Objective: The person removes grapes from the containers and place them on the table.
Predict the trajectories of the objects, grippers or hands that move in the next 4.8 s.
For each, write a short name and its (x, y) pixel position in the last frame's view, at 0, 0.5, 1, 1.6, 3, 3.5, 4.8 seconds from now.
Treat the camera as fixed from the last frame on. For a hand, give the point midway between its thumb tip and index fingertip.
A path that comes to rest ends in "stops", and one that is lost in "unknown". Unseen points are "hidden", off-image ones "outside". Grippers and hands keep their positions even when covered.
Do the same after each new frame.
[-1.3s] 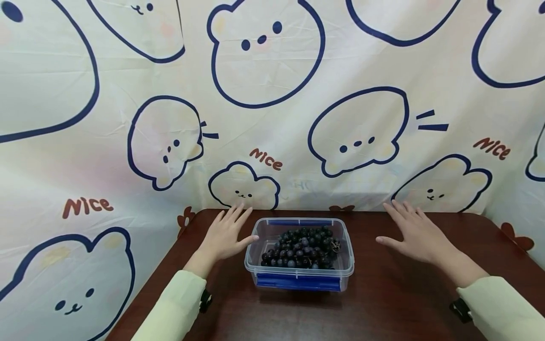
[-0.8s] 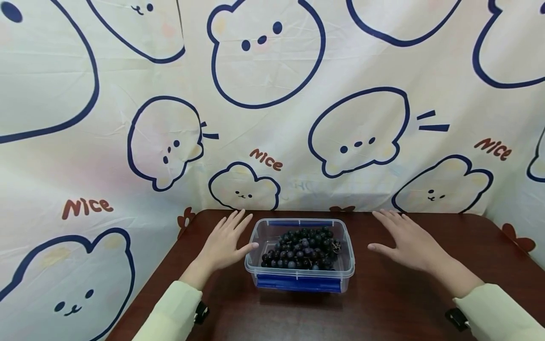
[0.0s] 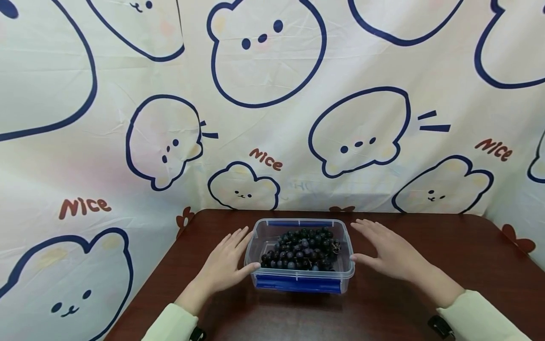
right hand: (346, 240) (330, 243) (311, 248) (297, 251) (292, 257) stops

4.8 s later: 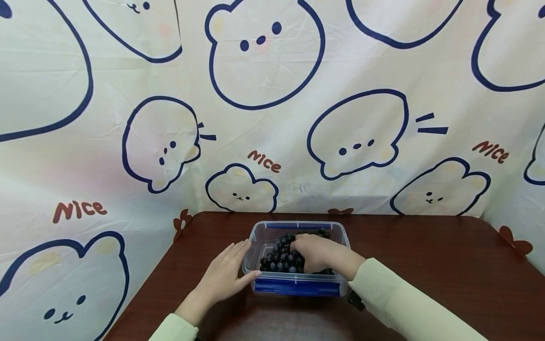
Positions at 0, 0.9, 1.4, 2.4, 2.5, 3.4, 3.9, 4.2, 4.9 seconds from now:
bunch of dark purple grapes: (290, 259) (292, 257) (293, 256) (296, 253) (296, 253) (298, 251) (299, 249) (301, 245) (310, 231)
right hand: (292, 261) (291, 257) (293, 253) (295, 244) (296, 244) (297, 240) (299, 240) (302, 238) (311, 223)

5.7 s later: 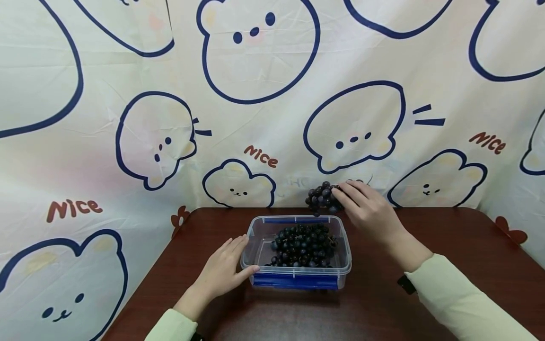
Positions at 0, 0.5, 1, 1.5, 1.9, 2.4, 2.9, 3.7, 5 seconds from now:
bunch of dark purple grapes: (332, 197) (355, 189) (373, 191) (379, 199) (377, 203) (375, 207) (372, 211) (369, 219) (370, 231)
right hand: (333, 194) (357, 186) (373, 188) (377, 195) (375, 199) (373, 201) (371, 207) (368, 219) (368, 232)

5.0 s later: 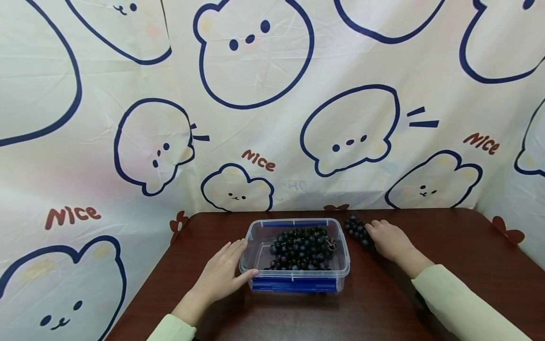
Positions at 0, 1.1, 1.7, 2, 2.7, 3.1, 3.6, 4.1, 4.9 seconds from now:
right hand: (366, 234) (365, 234) (366, 230) (362, 222) (335, 219) (320, 223) (305, 233) (298, 239) (293, 240)

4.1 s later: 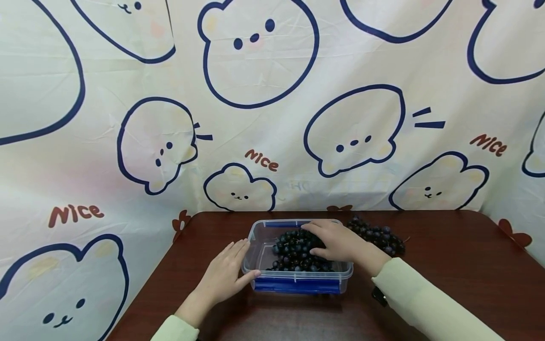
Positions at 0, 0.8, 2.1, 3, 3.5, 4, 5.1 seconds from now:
bunch of greenish-black grapes: (304, 236) (304, 236) (303, 236) (304, 235) (306, 233) (308, 231) (314, 224)
right hand: (300, 239) (296, 241) (298, 241) (299, 237) (298, 230) (300, 228) (307, 219)

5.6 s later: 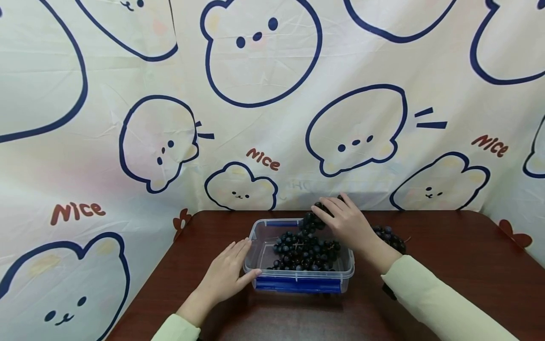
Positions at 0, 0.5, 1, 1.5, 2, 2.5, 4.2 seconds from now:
bunch of greenish-black grapes: (321, 217) (331, 210) (345, 202) (362, 198) (384, 195) (405, 197) (425, 213)
right hand: (315, 209) (325, 204) (342, 196) (362, 191) (388, 185) (411, 189) (425, 208)

